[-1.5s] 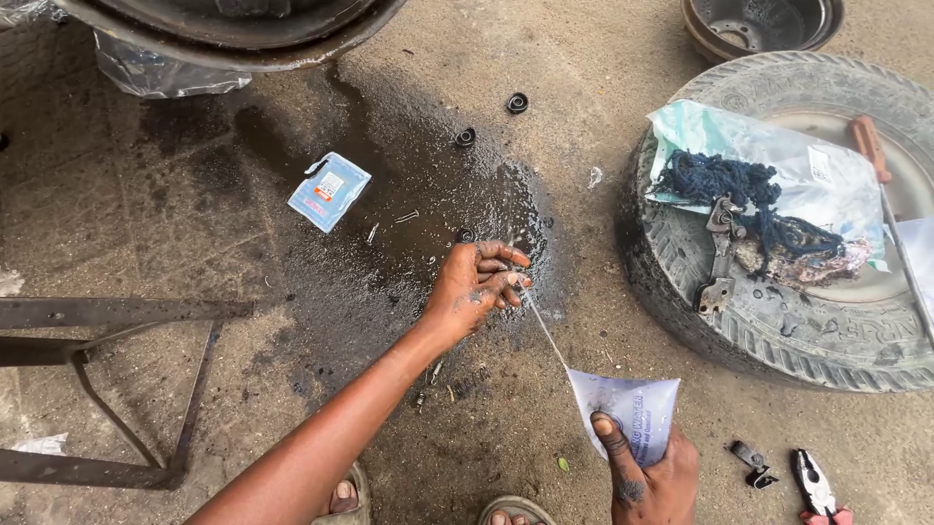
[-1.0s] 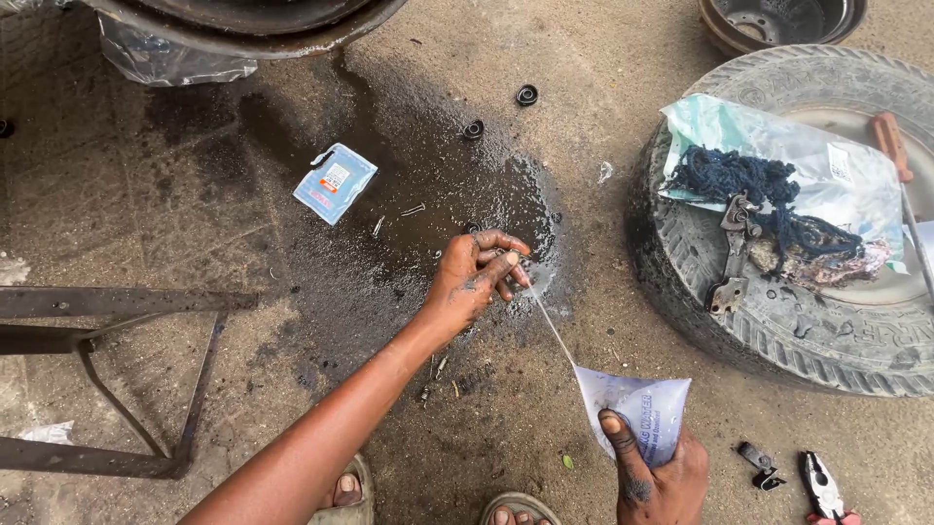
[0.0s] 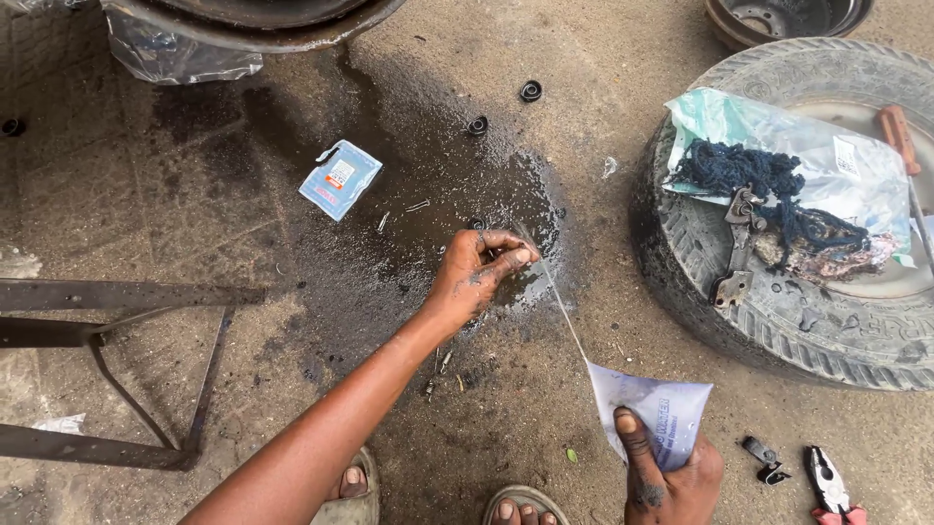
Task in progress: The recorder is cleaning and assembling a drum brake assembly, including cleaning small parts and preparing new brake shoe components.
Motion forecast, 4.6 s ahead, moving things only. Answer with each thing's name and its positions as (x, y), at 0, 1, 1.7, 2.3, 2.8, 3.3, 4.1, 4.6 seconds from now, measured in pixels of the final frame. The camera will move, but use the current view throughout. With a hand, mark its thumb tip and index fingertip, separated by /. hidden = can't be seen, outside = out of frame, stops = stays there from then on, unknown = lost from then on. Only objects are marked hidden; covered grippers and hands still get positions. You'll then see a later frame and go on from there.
clear plastic water sachet with blue print: (652, 414) (665, 430) (657, 93) (548, 98) (530, 101) (567, 95) (606, 112) (601, 130)
bunch of small brake springs and pins: (525, 244) (447, 314) (519, 138) (488, 129) (479, 132) (483, 142) stops
left hand: (530, 256)/(532, 254) (444, 309)/(442, 298) (530, 113)/(545, 136) (501, 118)/(508, 134) (475, 103)/(501, 143) (477, 121)/(508, 131) (470, 110)/(498, 122) (457, 107)/(482, 110)
right hand: (623, 413)/(630, 417) (675, 423)/(653, 405) (581, 125)/(713, 69) (485, 108)/(597, 163) (463, 113)/(584, 150) (499, 113)/(604, 172) (516, 148)/(638, 216) (521, 151)/(634, 226)

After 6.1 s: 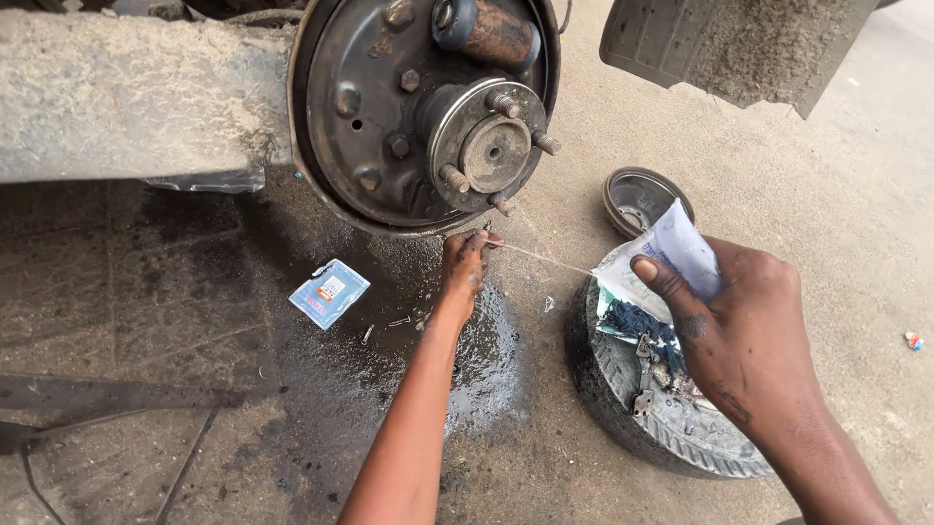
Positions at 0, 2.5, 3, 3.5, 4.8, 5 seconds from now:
clear plastic water sachet with blue print: (663, 260) hidden hidden hidden (617, 337) (634, 324)
bunch of small brake springs and pins: (480, 242) (492, 287) (433, 437) (450, 377) (475, 337) (472, 341)
left hand: (484, 234)/(496, 244) (489, 296)/(500, 283) (438, 449)/(415, 430) (466, 392)/(451, 387) (503, 332)/(502, 339) (493, 329)/(489, 345)

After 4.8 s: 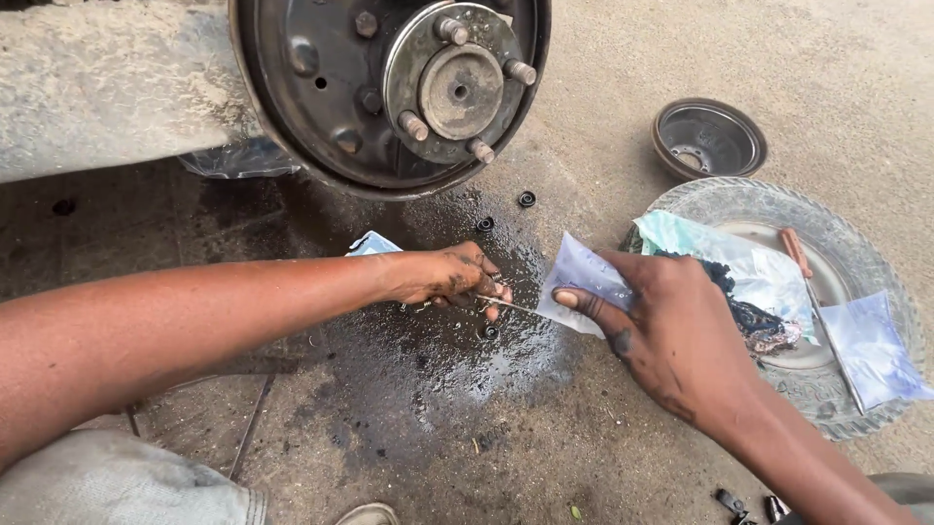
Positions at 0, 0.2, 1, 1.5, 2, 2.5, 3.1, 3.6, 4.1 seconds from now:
clear plastic water sachet with blue print: (587, 286) (605, 271) (588, 297) (608, 285) (600, 289) (601, 295) (598, 306) (604, 309) (605, 306)
bunch of small brake springs and pins: (474, 299) (472, 302) (479, 307) (476, 305) (483, 303) (474, 321) (476, 322) (469, 315) (466, 311)
left hand: (501, 292)/(503, 300) (492, 290)/(490, 306) (494, 312)/(487, 320) (493, 323)/(477, 329) (502, 314)/(485, 324) (487, 329)/(485, 335) (489, 321)/(493, 320) (490, 318)/(493, 329) (484, 326)/(495, 325)
right hand: (557, 292)/(587, 269) (573, 282)/(609, 292) (556, 305)/(581, 274) (578, 295)/(617, 297) (573, 298)/(602, 296) (570, 293)/(617, 322) (566, 301)/(610, 325) (579, 309)/(614, 309) (581, 310)/(621, 287)

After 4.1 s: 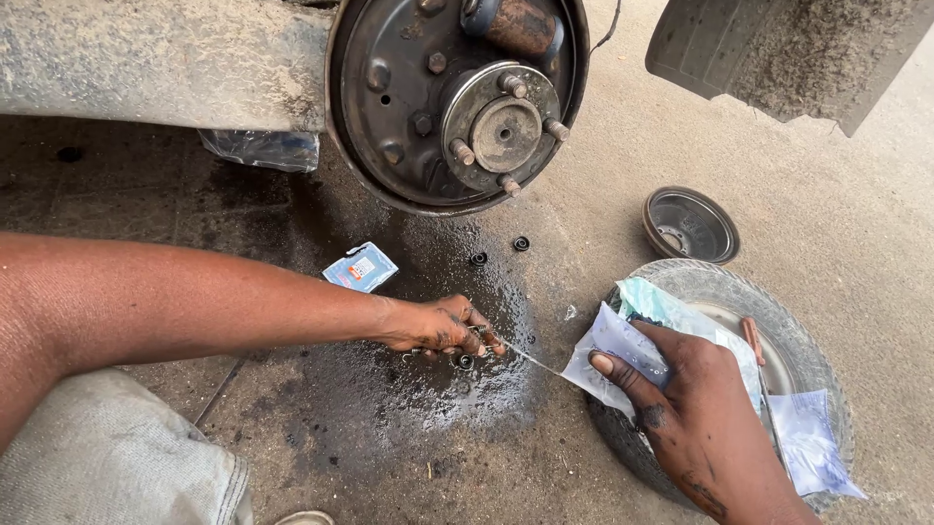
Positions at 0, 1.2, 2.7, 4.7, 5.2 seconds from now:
clear plastic water sachet with blue print: (616, 359) (592, 326) (601, 305) (865, 395) (928, 476)
bunch of small brake springs and pins: (470, 338) (465, 328) (455, 313) (577, 306) (449, 306)
left hand: (485, 356)/(494, 357) (489, 321)/(488, 335) (481, 297)/(481, 326) (562, 310)/(561, 294) (446, 332)/(439, 326)
right hand: (596, 358)/(630, 344) (577, 325)/(601, 326) (581, 310)/(606, 340) outside/(892, 293) unknown

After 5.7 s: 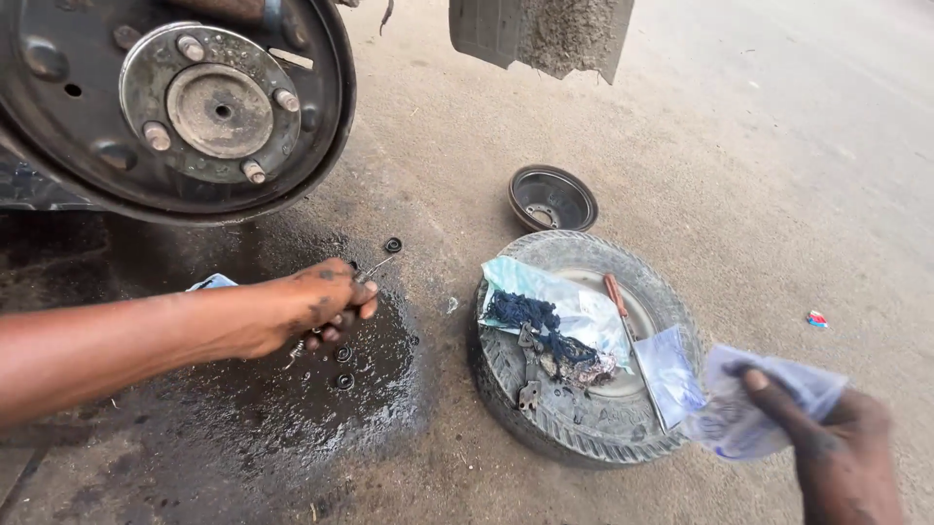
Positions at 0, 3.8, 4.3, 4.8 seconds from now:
clear plastic water sachet with blue print: (759, 401) (656, 302) stops
metal brake adjuster strut: (530, 369) (530, 369) (530, 369) (542, 399)
bunch of small brake springs and pins: (355, 284) (602, 412) stops
short hooked coil spring: hidden (601, 465) (558, 521) outside
left hand: (380, 303)/(357, 333) (592, 461)/(591, 451) (523, 424)/(548, 411) (552, 382)/(546, 385)
right hand: (759, 381)/(757, 372) outside/(587, 517) outside/(572, 522) outside

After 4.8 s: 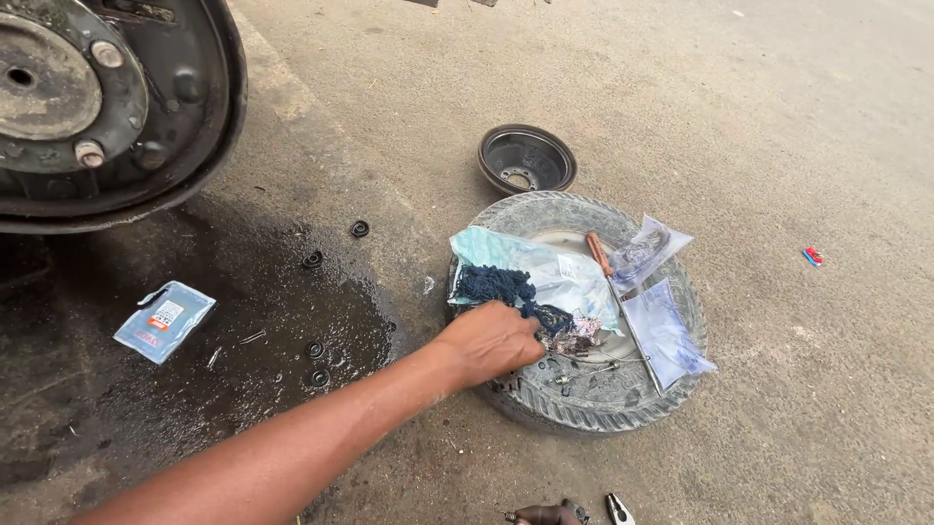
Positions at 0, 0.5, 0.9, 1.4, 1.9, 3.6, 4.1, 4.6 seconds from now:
metal brake adjuster strut: (505, 365) (373, 428) (227, 524) outside outside hidden (243, 385) (214, 431)
short hooked coil spring: (514, 518) (523, 459) (378, 429) (310, 469) (287, 479) hidden (262, 338) (236, 408)
left hand: (516, 345)/(510, 349) (405, 420)/(422, 359) outside/(225, 498) outside/(162, 517) outside/(240, 503) unknown
right hand: (541, 502)/(548, 501) (544, 463)/(543, 460) (392, 424)/(397, 421) (325, 461)/(336, 459) (301, 467)/(316, 470) unknown

